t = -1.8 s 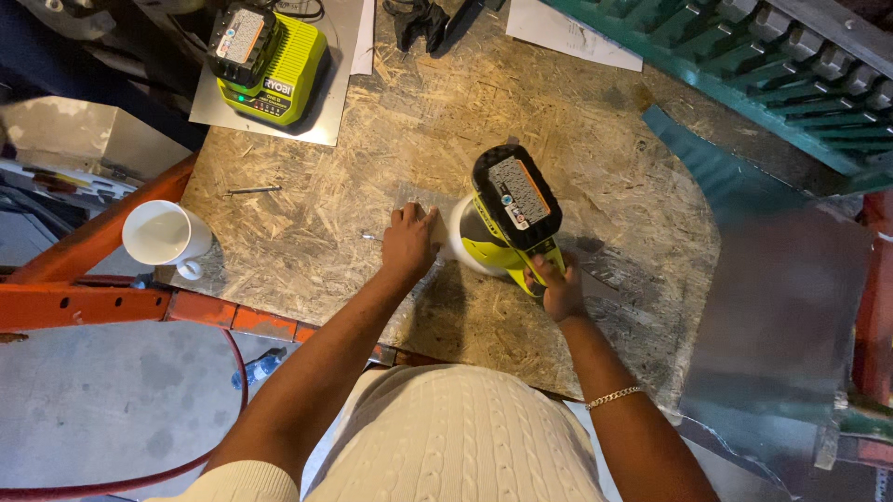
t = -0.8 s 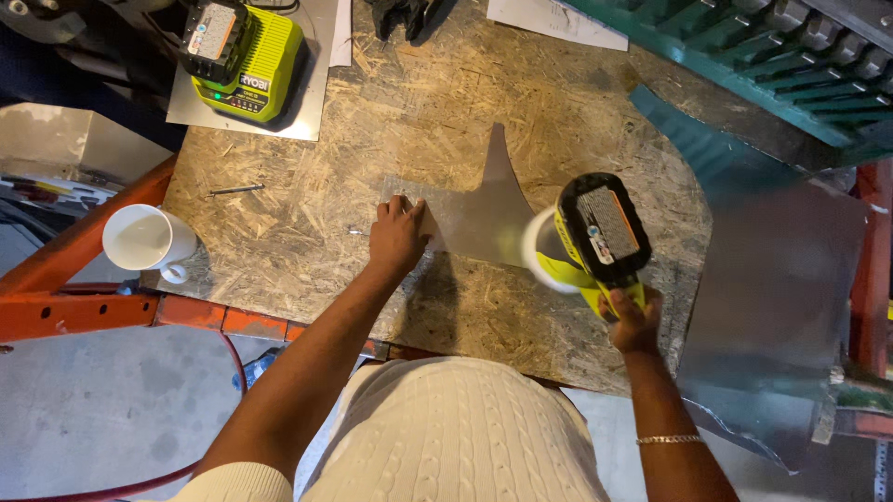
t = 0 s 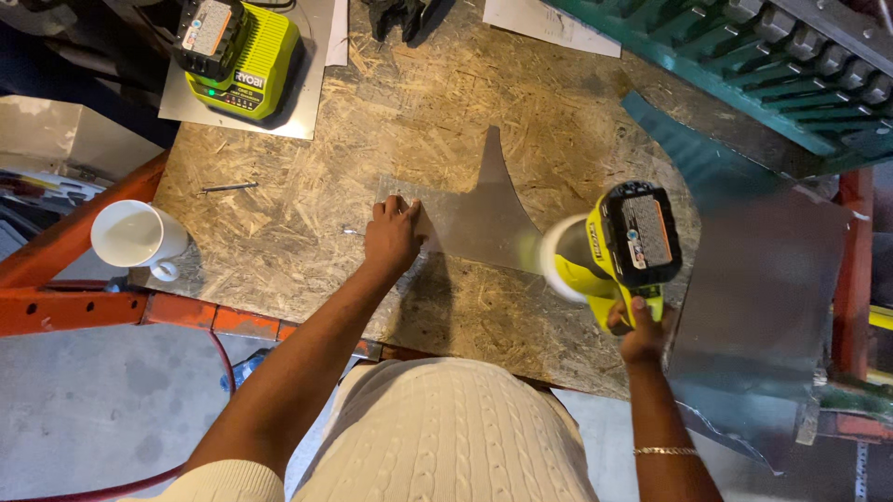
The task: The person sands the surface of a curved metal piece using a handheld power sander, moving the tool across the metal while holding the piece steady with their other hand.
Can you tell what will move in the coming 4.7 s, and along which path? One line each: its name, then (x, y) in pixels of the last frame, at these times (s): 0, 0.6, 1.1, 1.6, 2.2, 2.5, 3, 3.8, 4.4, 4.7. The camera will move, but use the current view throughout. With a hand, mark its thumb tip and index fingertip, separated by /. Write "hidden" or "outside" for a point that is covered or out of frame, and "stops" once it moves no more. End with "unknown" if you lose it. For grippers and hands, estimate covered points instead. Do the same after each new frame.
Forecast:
green and black cordless power sander: (621, 251) (532, 202) (471, 195) (496, 197) (551, 221) (522, 216) (521, 158) (547, 204) (624, 259) (614, 253)
left hand: (424, 240)/(416, 204) (423, 237)/(417, 202) (384, 237)/(401, 213) (389, 243)/(401, 215) (426, 244)/(410, 208) stops
right hand: (630, 290)/(621, 306) (552, 241)/(544, 257) (497, 229)/(497, 242) (518, 236)/(515, 244) (574, 255)/(561, 277) (536, 263)/(533, 260) (539, 190)/(528, 214) (563, 241)/(550, 265) (637, 301)/(615, 316) (627, 297)/(608, 314)

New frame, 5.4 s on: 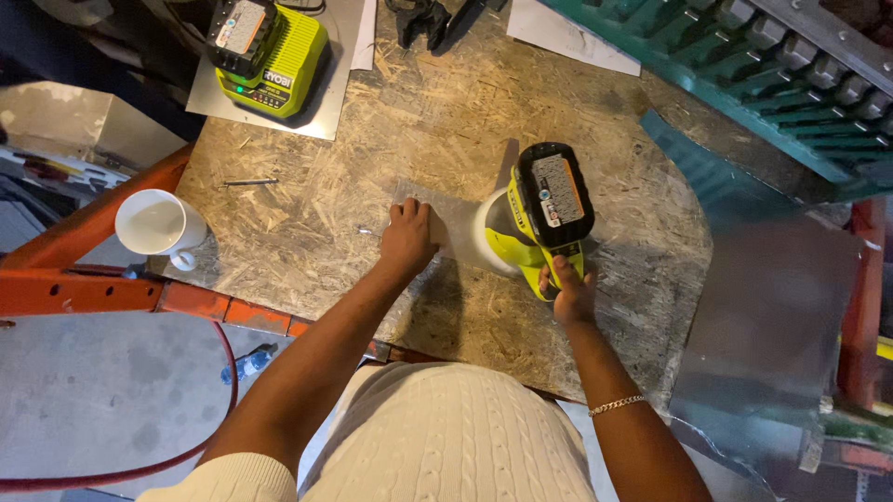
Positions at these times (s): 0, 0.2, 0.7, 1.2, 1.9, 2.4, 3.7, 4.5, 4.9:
green and black cordless power sander: (541, 216) (525, 221) (551, 234) (553, 214) (545, 155) (543, 194) (596, 251) (548, 166) (536, 160)
right hand: (556, 252)/(549, 271) (544, 260)/(538, 275) (570, 273)/(557, 288) (569, 250)/(555, 271) (561, 185)/(542, 216) (557, 228)/(545, 253) (610, 293)/(592, 308) (559, 196)/(546, 226) (547, 192)/(535, 221)

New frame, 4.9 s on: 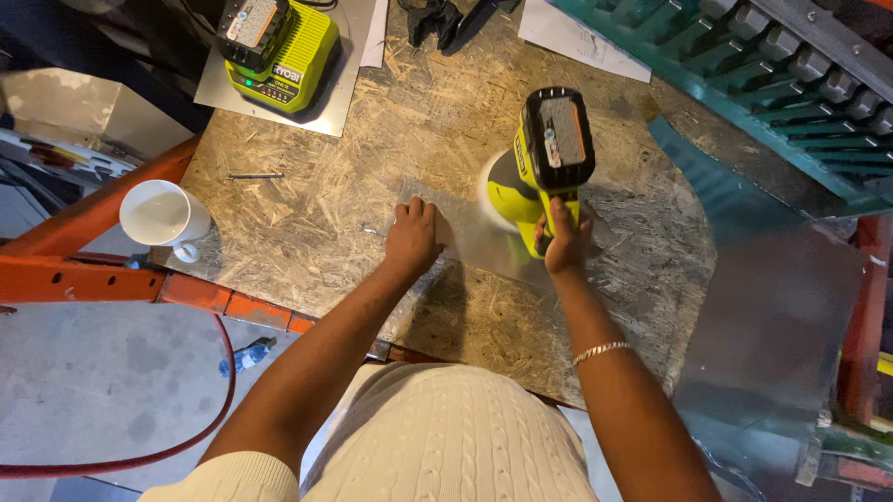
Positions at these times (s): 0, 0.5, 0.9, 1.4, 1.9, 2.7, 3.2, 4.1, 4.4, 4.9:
green and black cordless power sander: (544, 165) (555, 234) (568, 247) (532, 215) (554, 236) (641, 269) (554, 228) (532, 222) (534, 223) (515, 227)
left hand: (443, 251)/(429, 216) (443, 250)/(430, 217) (443, 251)/(430, 217) (442, 250)/(430, 215) (439, 248)/(432, 215) (441, 247)/(430, 218) (439, 248)/(431, 211) (426, 238)/(410, 180) (427, 243)/(414, 198) (429, 245)/(399, 170)
right hand: (554, 197)/(541, 226) (568, 277)/(558, 290) (587, 288)/(578, 301) (544, 251)/(535, 274) (563, 283)/(562, 291) (651, 314)/(626, 327) (569, 269)/(562, 282) (547, 262)/(538, 281) (550, 263)/(541, 280) (534, 267)/(529, 280)

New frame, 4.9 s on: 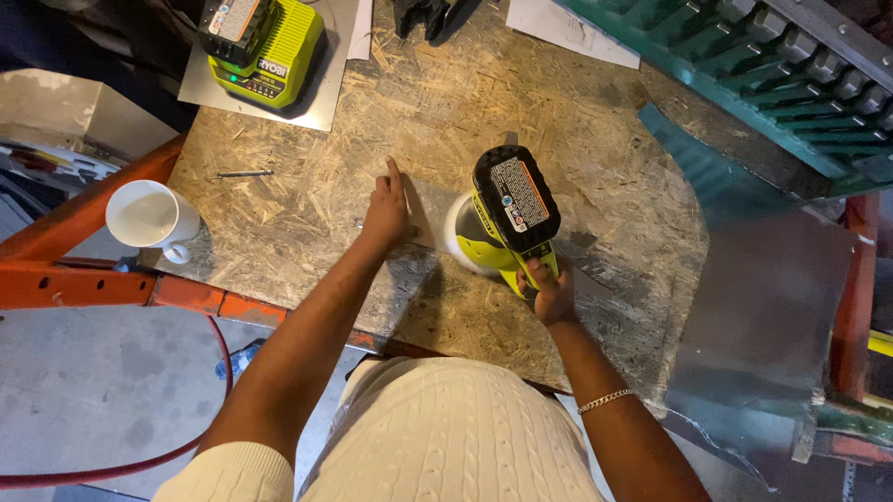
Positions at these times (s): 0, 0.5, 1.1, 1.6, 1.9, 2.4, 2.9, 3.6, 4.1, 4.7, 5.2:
green and black cordless power sander: (508, 218) (511, 210) (543, 228) (485, 205) (472, 200) (456, 190) (463, 198) (434, 188) (412, 186) (429, 180) (417, 190)
left hand: (422, 238)/(389, 164) (419, 240)/(413, 211) (420, 242)/(416, 211) (415, 252)/(416, 212) (466, 238)/(457, 239) (479, 246)/(465, 244) (470, 261)/(459, 255) (447, 254)/(432, 252) (414, 253)/(405, 254) (406, 228)/(397, 230) (382, 226)/(377, 244)
right hand: (528, 256)/(523, 270) (532, 250)/(530, 266) (556, 271)/(545, 285) (492, 248)/(489, 263) (479, 247)/(474, 273) (508, 283)/(514, 258) (515, 283)/(518, 254) (516, 280)/(525, 248) (522, 250)/(529, 243) (544, 261)/(548, 266) (534, 254)/(536, 248)

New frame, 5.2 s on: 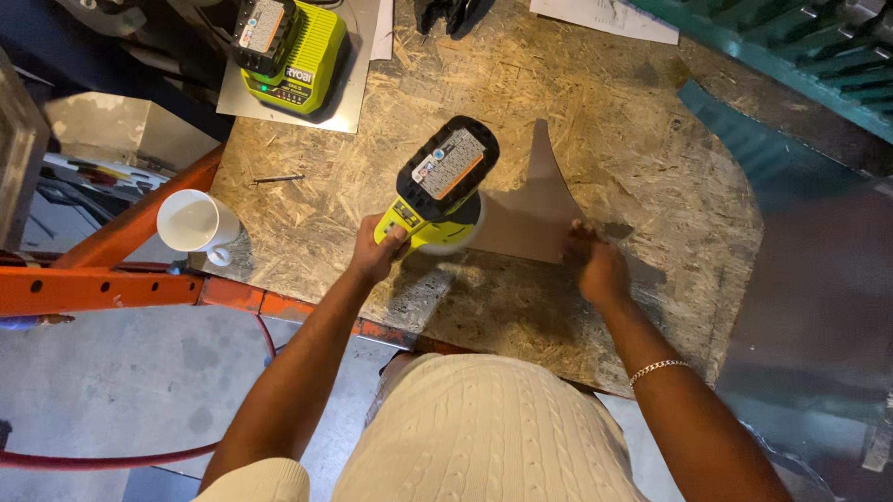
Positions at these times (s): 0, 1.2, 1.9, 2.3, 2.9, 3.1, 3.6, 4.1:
green and black cordless power sander: (441, 187) (475, 187) (470, 178) (525, 182) (461, 181) (441, 174) (462, 174) (528, 181)
left hand: (407, 225)/(403, 242) (445, 231)/(438, 246) (439, 222)/(436, 236) (497, 228)/(488, 241) (436, 228)/(430, 244) (415, 222)/(410, 239) (435, 219)/(430, 237) (502, 229)/(497, 239)

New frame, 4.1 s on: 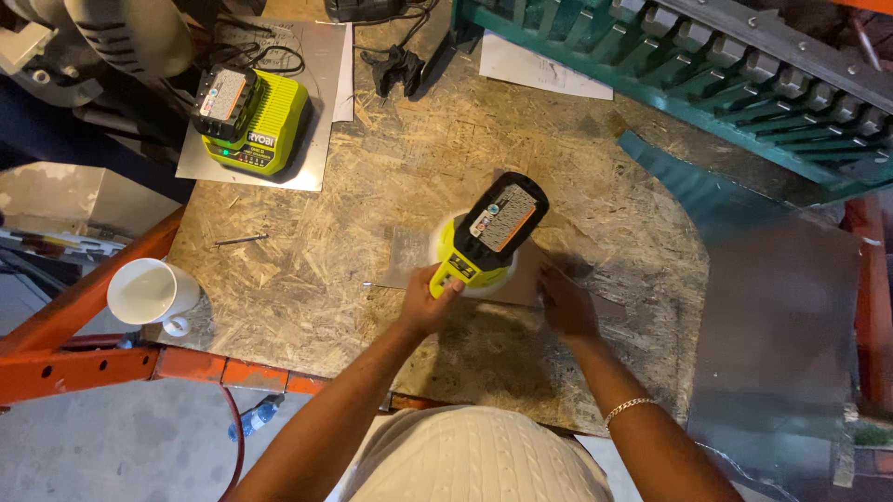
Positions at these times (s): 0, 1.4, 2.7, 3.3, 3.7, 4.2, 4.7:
green and black cordless power sander: (490, 234) (524, 188) (445, 245) (430, 229) (498, 228) (525, 206) (513, 244)
left hand: (469, 282)/(465, 291) (528, 241)/(516, 242) (437, 301)/(429, 304) (415, 282)/(411, 291) (481, 279)/(472, 286) (513, 255)/(501, 265) (492, 298)/(484, 305)
right hand: (539, 290)/(534, 270) (558, 309)/(540, 291) (556, 308)/(542, 287) (554, 310)/(551, 295) (559, 311)/(546, 295) (557, 316)/(546, 291) (558, 312)/(547, 287)

